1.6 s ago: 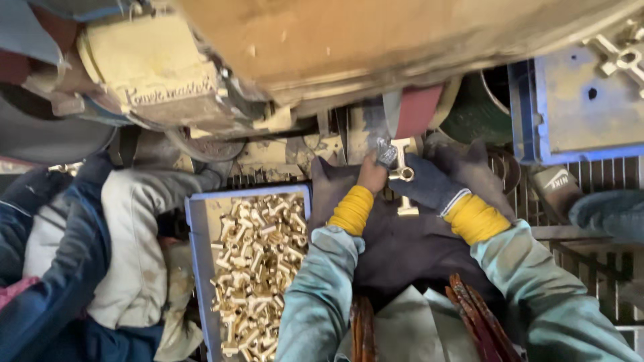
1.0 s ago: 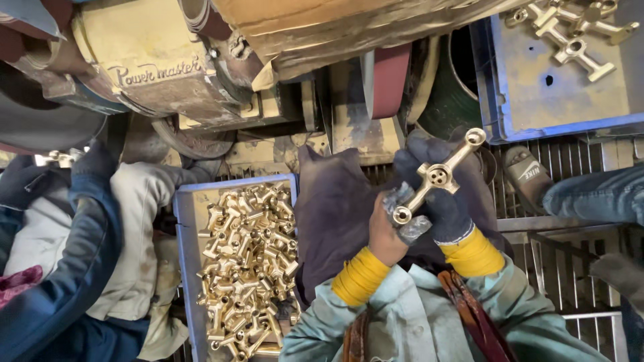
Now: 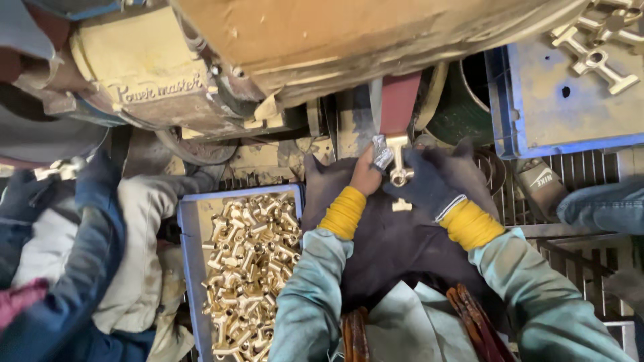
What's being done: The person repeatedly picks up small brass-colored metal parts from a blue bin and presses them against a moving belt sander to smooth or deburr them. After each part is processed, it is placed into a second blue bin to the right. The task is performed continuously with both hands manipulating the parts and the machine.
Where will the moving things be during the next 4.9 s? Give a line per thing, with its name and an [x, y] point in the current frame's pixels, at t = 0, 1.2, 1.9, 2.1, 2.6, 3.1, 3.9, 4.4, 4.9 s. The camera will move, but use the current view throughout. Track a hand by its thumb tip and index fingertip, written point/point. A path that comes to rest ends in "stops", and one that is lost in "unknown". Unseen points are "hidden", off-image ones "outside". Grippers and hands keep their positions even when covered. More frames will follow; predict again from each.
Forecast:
brass cross-shaped faucet body: [399, 175] [392, 171] [412, 212] [426, 238] [402, 182] [395, 165] [394, 181] [380, 176] [418, 236]
left hand: [389, 153]/[387, 138] [380, 153]/[382, 146] [388, 181]/[387, 159] [405, 214]/[403, 184] [391, 169]/[391, 149] [381, 155]/[387, 142] [382, 156]/[382, 149] [366, 156]/[369, 149] [375, 207]/[389, 205]
right hand: [387, 189]/[393, 156] [382, 180]/[379, 162] [405, 217]/[408, 184] [430, 256]/[400, 223] [387, 198]/[395, 171] [381, 172]/[375, 159] [380, 189]/[380, 170] [373, 187]/[380, 168] [428, 233]/[420, 211]

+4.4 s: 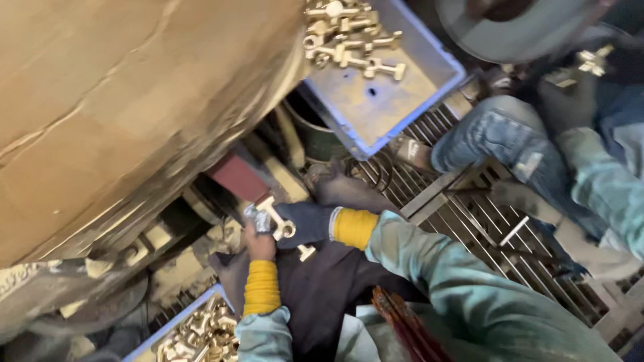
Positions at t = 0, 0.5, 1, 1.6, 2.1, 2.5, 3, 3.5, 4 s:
brass cross-shaped faucet body: [285, 228] [340, 260] [335, 202] [292, 160] [294, 164] [301, 174] [330, 212] [334, 207] [293, 157]
left hand: [265, 218]/[265, 209] [295, 258]/[306, 248] [312, 236]/[294, 213] [295, 203]/[290, 193] [288, 198]/[285, 194] [284, 198]/[283, 197] [301, 246]/[282, 220] [320, 249]/[291, 223] [292, 197]/[288, 191]
right hand: [280, 245]/[277, 224] [340, 257]/[324, 242] [335, 223]/[325, 209] [288, 162]/[280, 160] [283, 175]/[279, 165] [288, 193]/[287, 178] [319, 226]/[306, 194] [339, 186]/[316, 186] [287, 164]/[278, 155]

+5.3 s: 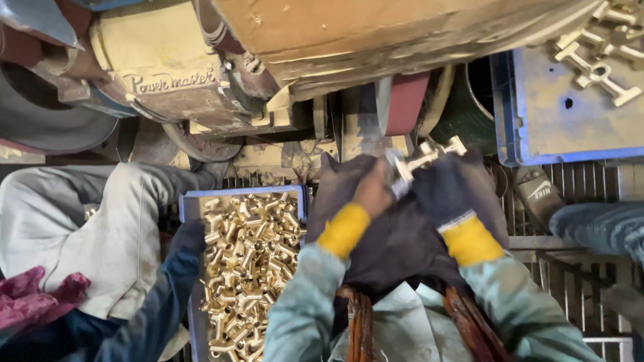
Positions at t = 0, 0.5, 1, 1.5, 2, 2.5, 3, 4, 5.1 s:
brass cross-shaped faucet body: [428, 156] [429, 229] [443, 153] [431, 123] [429, 138] [430, 151] [466, 198] [432, 122] [429, 171]
left hand: [400, 188]/[397, 169] [396, 215]/[403, 188] [402, 179]/[399, 153] [402, 158]/[403, 157] [398, 154]/[399, 158] [394, 162]/[395, 153] [405, 219]/[409, 205] [405, 157]/[407, 161] [386, 178]/[393, 168]
right hand: [418, 159]/[425, 146] [430, 237]/[414, 212] [429, 166]/[431, 147] [426, 118]/[415, 115] [419, 144]/[419, 137] [422, 157]/[412, 152] [485, 192]/[466, 174] [423, 121]/[418, 112] [417, 182]/[417, 173]

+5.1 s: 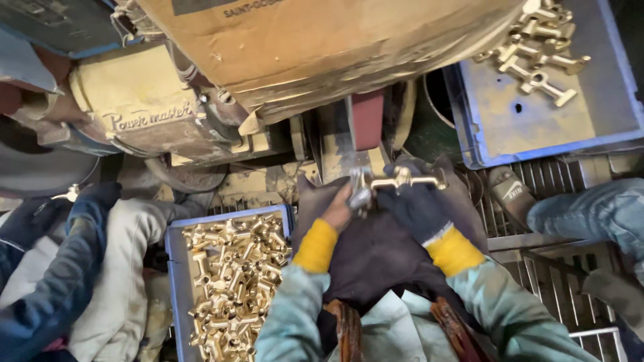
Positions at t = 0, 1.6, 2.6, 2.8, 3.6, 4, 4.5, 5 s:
brass cross-shaped faucet body: [536, 80] [516, 173] [375, 188] [372, 172] [373, 193] [372, 180] [405, 233] [380, 192]
left hand: [364, 192]/[369, 182] [315, 237]/[307, 220] [364, 175]/[367, 165] [359, 170]/[360, 159] [362, 177]/[362, 168] [360, 168]/[363, 162] [379, 212]/[376, 188] [369, 179]/[368, 163]
right hand: [390, 191]/[389, 183] [479, 180]/[499, 150] [362, 200]/[361, 181] [361, 183]/[356, 180] [363, 203]/[362, 186] [364, 193]/[362, 183] [394, 229]/[387, 210] [371, 208]/[377, 177]

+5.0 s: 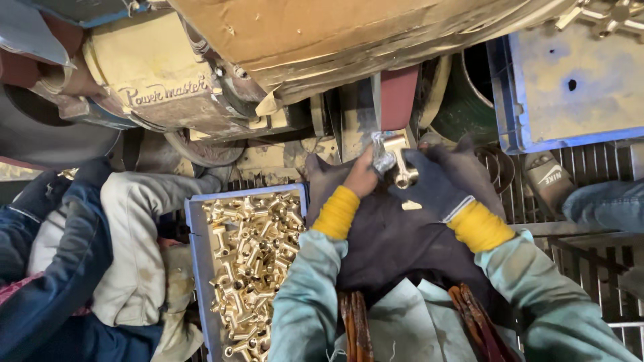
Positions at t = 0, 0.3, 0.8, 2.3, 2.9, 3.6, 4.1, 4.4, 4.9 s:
brass cross-shaped faucet body: [404, 176] [401, 175] [399, 163] [452, 173] [423, 199] [401, 156] [401, 177] stops
left hand: [393, 159]/[392, 142] [390, 155]/[392, 144] [387, 149]/[391, 143] [421, 206]/[410, 177] [414, 201]/[410, 168] [385, 147]/[392, 137] [388, 156]/[387, 141] [385, 156]/[387, 146] [386, 152]/[386, 139]
right hand: [393, 191]/[401, 158] [390, 186]/[395, 160] [388, 172]/[387, 155] [408, 186]/[414, 167] [404, 208]/[403, 174] [387, 162]/[380, 153] [387, 186]/[393, 160] stops

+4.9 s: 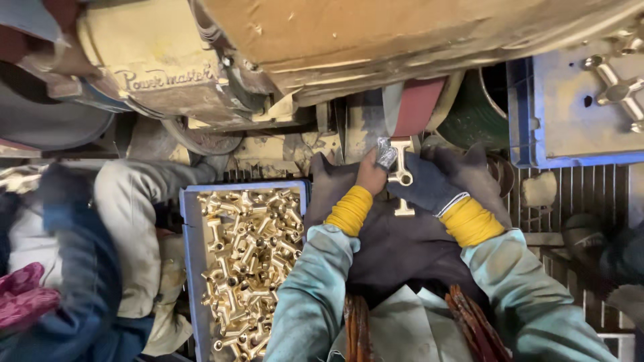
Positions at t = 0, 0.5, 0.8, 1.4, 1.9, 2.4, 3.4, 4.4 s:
brass cross-shaped faucet body: [402, 177] [433, 233] [418, 207] [401, 165] [400, 182] [396, 157] [434, 256] [439, 114]
left hand: [391, 154]/[391, 141] [411, 212]/[414, 188] [410, 190]/[408, 164] [387, 153]/[392, 141] [389, 159]/[390, 146] [381, 150]/[384, 143] [382, 234]/[398, 213] [405, 160]/[408, 149]
right hand: [390, 185]/[393, 164] [422, 233]/[419, 209] [404, 221]/[403, 193] [390, 173]/[393, 159] [388, 190]/[395, 168] [386, 164]/[384, 155] [452, 230]/[460, 196] [435, 110]/[427, 105]

